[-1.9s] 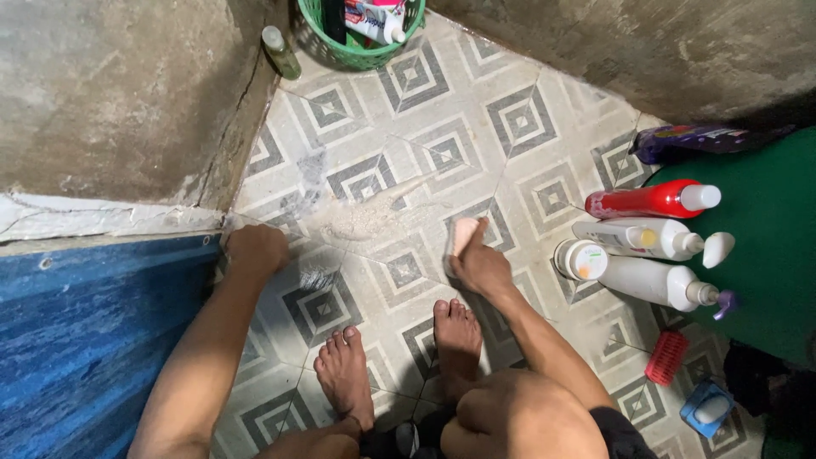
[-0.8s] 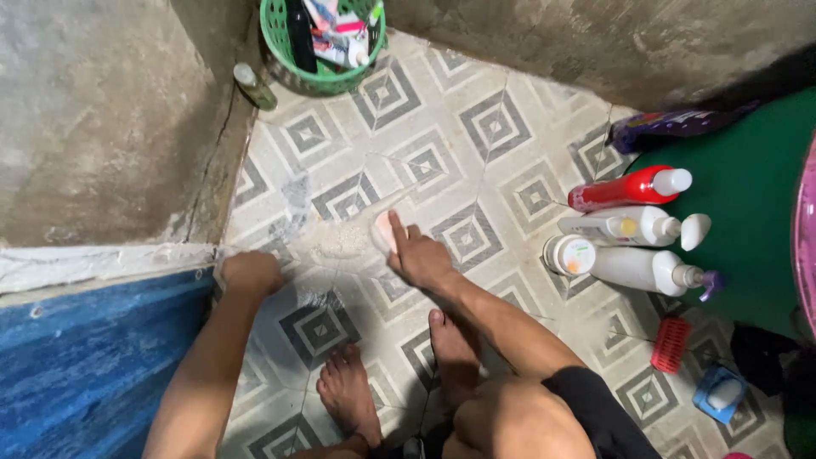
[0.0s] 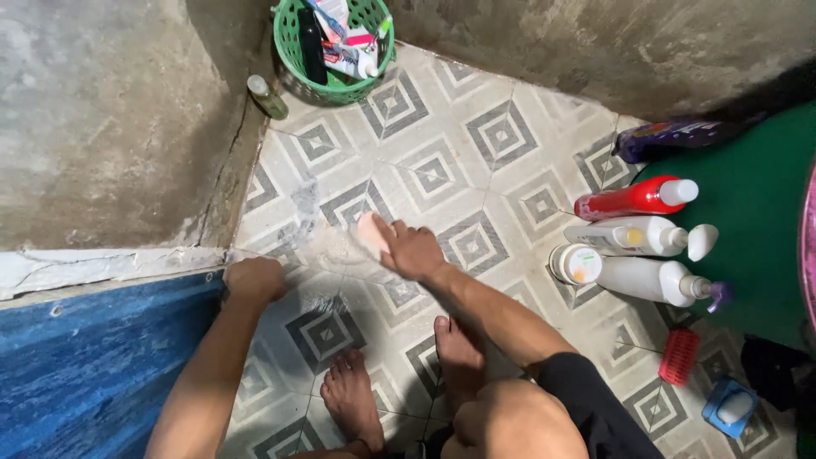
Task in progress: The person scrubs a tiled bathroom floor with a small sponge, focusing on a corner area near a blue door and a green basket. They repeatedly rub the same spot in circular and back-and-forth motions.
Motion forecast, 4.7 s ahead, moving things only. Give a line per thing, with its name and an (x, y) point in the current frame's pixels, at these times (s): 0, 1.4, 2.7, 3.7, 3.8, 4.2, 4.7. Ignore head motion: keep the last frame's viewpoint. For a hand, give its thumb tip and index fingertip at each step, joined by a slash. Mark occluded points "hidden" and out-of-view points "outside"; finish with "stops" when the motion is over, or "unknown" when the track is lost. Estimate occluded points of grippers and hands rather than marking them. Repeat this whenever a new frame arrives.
small pink scrub brush: (374, 235) (494, 171) (380, 245) (453, 185) (526, 162) (436, 160) (541, 156)
right hand: (381, 255)/(375, 217) (482, 187)/(507, 160) (385, 270)/(387, 235) (455, 214)/(459, 214) (511, 178)/(552, 172) (433, 183)/(445, 161) (529, 182)/(557, 159)

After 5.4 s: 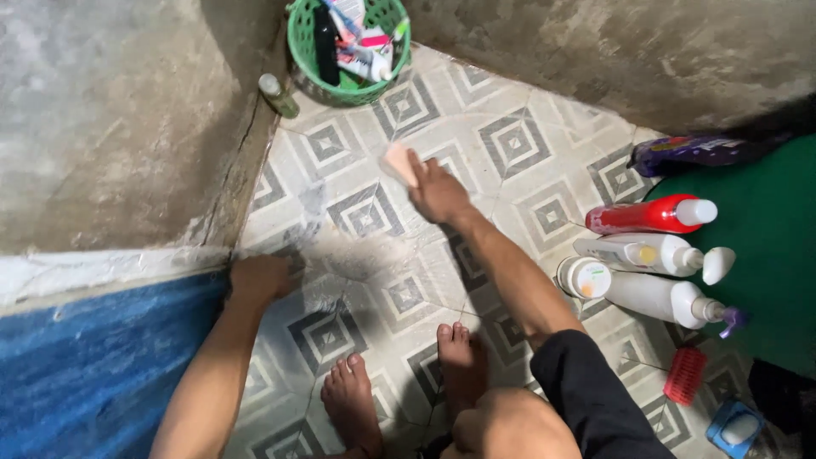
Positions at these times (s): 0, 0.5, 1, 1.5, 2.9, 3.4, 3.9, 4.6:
small pink scrub brush: (402, 164) (616, 134) (474, 99) (544, 106) (422, 50) (409, 136) (392, 110) (490, 90)
left hand: (293, 274)/(278, 284) (287, 274)/(275, 285) (282, 271)/(275, 281) (278, 268)/(274, 286) (276, 276)/(275, 291) stops
right hand: (407, 191)/(409, 154) (599, 138)/(634, 140) (469, 120)/(489, 91) (527, 117)/(561, 106) (437, 71)/(433, 34) (424, 153)/(411, 122) (395, 133)/(406, 101) (484, 108)/(507, 85)

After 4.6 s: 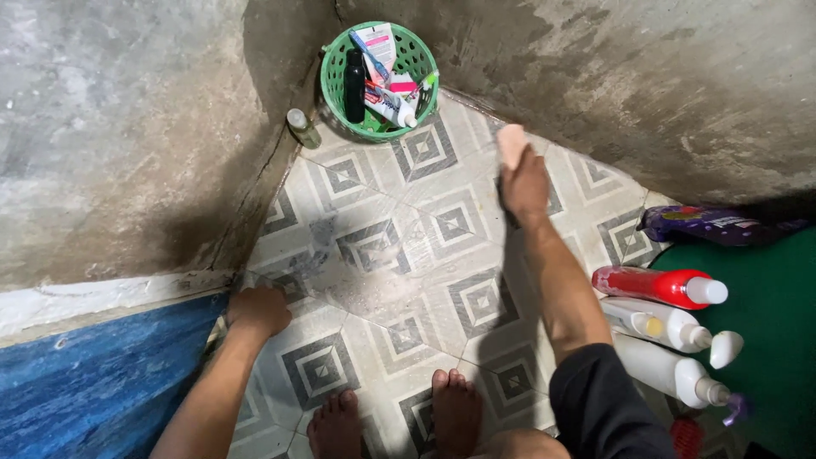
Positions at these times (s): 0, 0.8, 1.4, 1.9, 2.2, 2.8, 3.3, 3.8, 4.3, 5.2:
small pink scrub brush: (513, 148) (547, 179) (382, 263) (445, 170) (339, 250) (477, 185) (452, 241) (402, 275) (553, 244) (502, 383)
left hand: (283, 304)/(271, 317) (281, 306)/(267, 323) (277, 305)/(268, 314) (281, 304)/(264, 315) (278, 305)/(263, 317) (279, 304)/(266, 310) (276, 303)/(266, 303) (273, 302)/(267, 305) (280, 306)/(267, 309) (307, 285)/(300, 286)
right hand: (505, 164)/(529, 145) (539, 195)/(565, 180) (394, 288)/(397, 261) (433, 187)/(458, 173) (357, 265)/(349, 240) (473, 205)/(495, 188) (454, 261)/(466, 241) (405, 300)/(415, 265) (532, 258)/(562, 243) (513, 406)/(501, 370)

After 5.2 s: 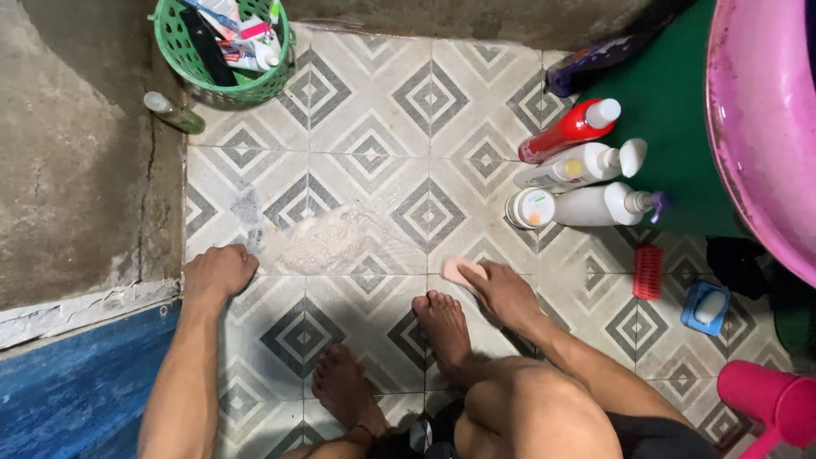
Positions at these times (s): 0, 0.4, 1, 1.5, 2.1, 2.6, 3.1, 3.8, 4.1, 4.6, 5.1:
small pink scrub brush: (463, 274) (448, 176) (457, 255) (430, 123) (385, 193) (367, 170) (483, 101) (386, 140) (365, 107) (242, 278) (393, 132)
left hand: (249, 259)/(246, 266) (247, 261)/(245, 267) (243, 265)/(243, 271) (246, 268)/(245, 273) (244, 266)/(243, 269) (250, 269)/(248, 271) (244, 273)/(245, 280) (227, 263)/(218, 243) (200, 264)/(197, 246) (180, 274)/(174, 257) (199, 255)/(199, 241)
right hand: (479, 290)/(458, 264) (466, 203)/(451, 179) (464, 274)/(456, 251) (433, 143)/(431, 117) (396, 203)/(410, 189) (374, 188)/(368, 161) (471, 122)/(486, 96) (386, 168)/(378, 142) (363, 127)/(368, 100) (267, 276)/(235, 280) (398, 153)/(397, 125)

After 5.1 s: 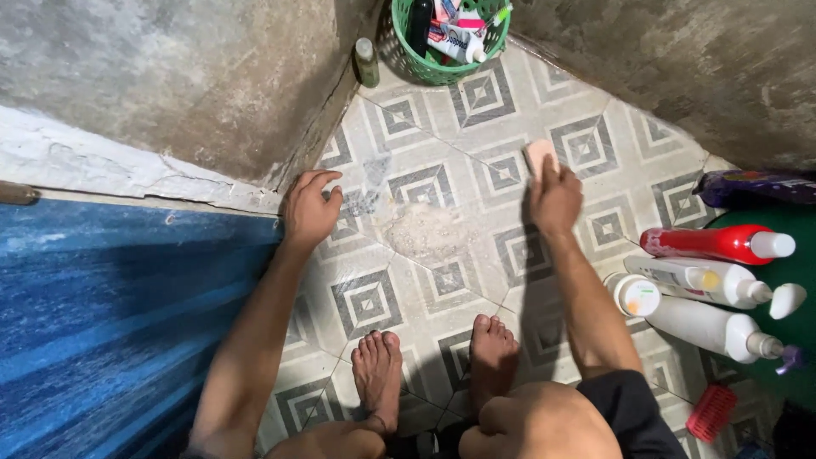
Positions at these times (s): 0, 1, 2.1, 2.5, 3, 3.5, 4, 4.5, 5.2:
small pink scrub brush: (541, 161) (508, 188) (427, 247) (560, 196) (549, 193) (482, 207) (430, 215) (580, 148) (531, 161)
left hand: (335, 189)/(339, 177) (340, 200)/(345, 189) (334, 203)/(339, 191) (335, 202)/(338, 191) (333, 204)/(337, 192) (336, 205)/(338, 189) (337, 207)/(339, 192) (337, 218)/(337, 199) (334, 216)/(337, 196)
right hand: (535, 181)/(548, 156) (503, 206)/(516, 183) (436, 271)/(427, 244) (550, 212)/(570, 190) (550, 211)/(556, 186) (491, 226)/(486, 204) (434, 237)/(428, 213) (565, 162)/(586, 142) (532, 184)/(540, 161)

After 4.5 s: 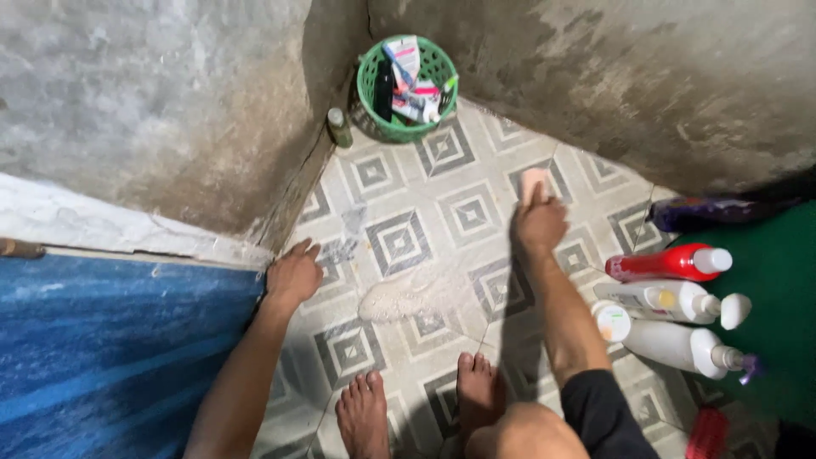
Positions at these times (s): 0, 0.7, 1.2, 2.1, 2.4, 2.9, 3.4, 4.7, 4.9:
small pink scrub brush: (533, 190) (492, 204) (408, 246) (414, 261) (540, 229) (471, 270) (463, 292) (429, 187) (357, 238)
left hand: (315, 267)/(317, 249) (314, 266)/(316, 247) (314, 264)/(318, 249) (318, 260)/(318, 246) (321, 259)/(317, 245) (322, 261)/(318, 247) (321, 262)/(319, 248) (283, 313)/(282, 298) (277, 319)/(274, 303)
right hand: (522, 203)/(538, 185) (495, 224)/(500, 204) (411, 264)/(407, 242) (430, 276)/(423, 261) (529, 243)/(547, 220) (462, 290)/(467, 267) (452, 305)/(467, 284) (428, 204)/(435, 175) (364, 252)/(358, 227)

